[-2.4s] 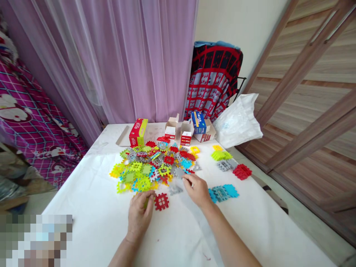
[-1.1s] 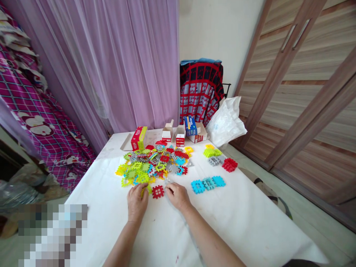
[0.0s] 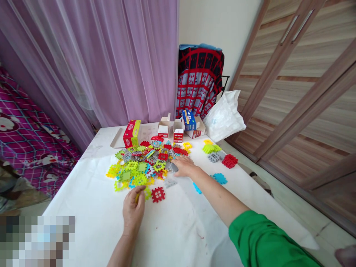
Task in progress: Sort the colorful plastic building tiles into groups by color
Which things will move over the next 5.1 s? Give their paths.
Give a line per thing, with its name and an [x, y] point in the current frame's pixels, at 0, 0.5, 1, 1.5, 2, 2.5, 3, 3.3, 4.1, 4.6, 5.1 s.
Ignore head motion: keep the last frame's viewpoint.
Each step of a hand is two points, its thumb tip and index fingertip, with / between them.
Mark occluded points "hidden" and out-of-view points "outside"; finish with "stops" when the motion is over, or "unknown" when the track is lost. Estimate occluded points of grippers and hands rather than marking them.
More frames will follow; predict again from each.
gray plastic tile: [172, 167] [218, 144] [222, 148] [222, 151] [222, 154] stops
right hand: [174, 176]/[171, 165] [214, 152]/[215, 143] [224, 155]/[219, 147] unknown

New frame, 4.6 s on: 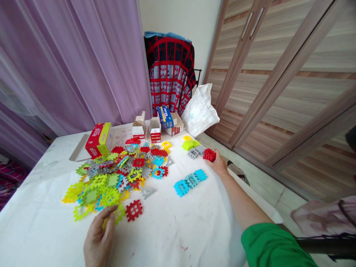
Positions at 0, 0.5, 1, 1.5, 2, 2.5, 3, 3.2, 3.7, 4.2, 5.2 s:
blue cutout tile: [158, 173] [158, 173] [158, 173] [158, 173] [158, 173] [158, 173] [158, 173] [158, 173] [158, 174] [181, 166] [180, 188]
right hand: [205, 159]/[215, 149] [208, 159]/[218, 150] [209, 158]/[212, 152] [205, 161]/[202, 159] [201, 163]/[196, 162] [196, 162]/[191, 161] [197, 164]/[192, 162] [181, 174]/[176, 173] [160, 178]/[159, 172] [179, 174]/[183, 165] [180, 198]/[176, 180]

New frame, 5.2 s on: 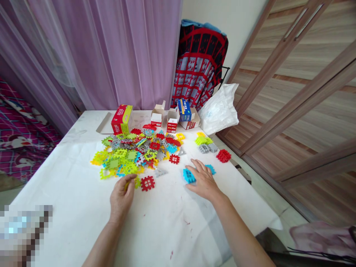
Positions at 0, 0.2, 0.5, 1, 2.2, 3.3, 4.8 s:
blue cutout tile: [189, 175] [188, 175] [190, 177] [191, 176] [192, 175] [190, 178] [206, 156]
right hand: [188, 183]/[186, 168] [189, 184]/[181, 169] [192, 183]/[182, 175] [192, 184]/[185, 171] [195, 180]/[186, 171] [193, 182]/[183, 179] [211, 157]/[209, 157]

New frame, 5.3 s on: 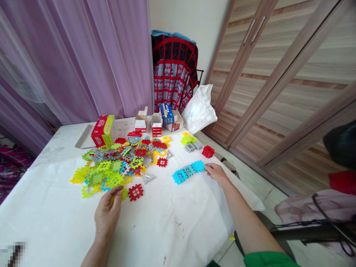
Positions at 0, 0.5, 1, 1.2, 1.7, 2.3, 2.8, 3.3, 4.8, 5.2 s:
blue window tile: hidden hidden hidden hidden hidden hidden hidden [115, 164] [132, 201] [196, 165]
right hand: [205, 166]/[203, 167] [201, 173]/[199, 162] [197, 172]/[196, 162] [198, 172]/[196, 163] [198, 172]/[195, 163] [184, 167]/[180, 162] [122, 173]/[122, 162] [129, 168]/[122, 157] [146, 202]/[140, 188] [200, 169]/[193, 159]

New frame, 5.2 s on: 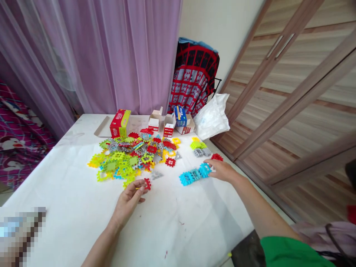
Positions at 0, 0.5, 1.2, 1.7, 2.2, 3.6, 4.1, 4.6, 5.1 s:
blue window tile: [205, 170] [196, 175] [190, 177] [187, 179] stops
solid gray square tile: hidden hidden hidden hidden hidden [140, 177] [158, 161] [148, 177] [141, 184]
gray window tile: hidden hidden hidden hidden hidden [138, 177] [129, 184] [140, 182] [139, 187]
left hand: [145, 186]/[144, 183] [145, 186]/[143, 183] [145, 186]/[143, 184] [144, 186]/[143, 184] [136, 182]/[136, 181] [135, 180]/[134, 171] [130, 182]/[132, 176] [141, 184]/[143, 180] [142, 184]/[141, 191]
right hand: [207, 174]/[201, 163] [199, 181]/[192, 170] [192, 185]/[184, 171] [190, 185]/[183, 177] [188, 185]/[178, 172] [147, 174]/[146, 174] [163, 159]/[163, 157] [156, 171]/[156, 167] [151, 191]/[145, 172]

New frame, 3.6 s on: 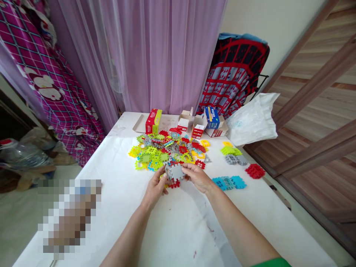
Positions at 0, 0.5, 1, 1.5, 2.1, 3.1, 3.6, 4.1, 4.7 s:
solid gray square tile: [177, 172] [191, 160] [183, 173] [178, 178] [221, 159] [245, 156] [242, 155] [243, 157] [244, 161]
gray window tile: [169, 172] [160, 176] [171, 177] [170, 181] [171, 176] [171, 174] stops
left hand: [169, 174]/[166, 166] [162, 175]/[164, 170] [174, 179]/[174, 175] [175, 179]/[172, 185] [172, 177]/[173, 179] [167, 180]/[165, 181] [167, 179]/[166, 181] [156, 170]/[157, 172] [159, 171]/[159, 168]
right hand: [180, 170]/[177, 170] [194, 159]/[193, 157] [187, 169]/[186, 166] [181, 188]/[177, 168] [223, 166]/[221, 153] [248, 163]/[242, 152] [241, 163]/[240, 155] unknown

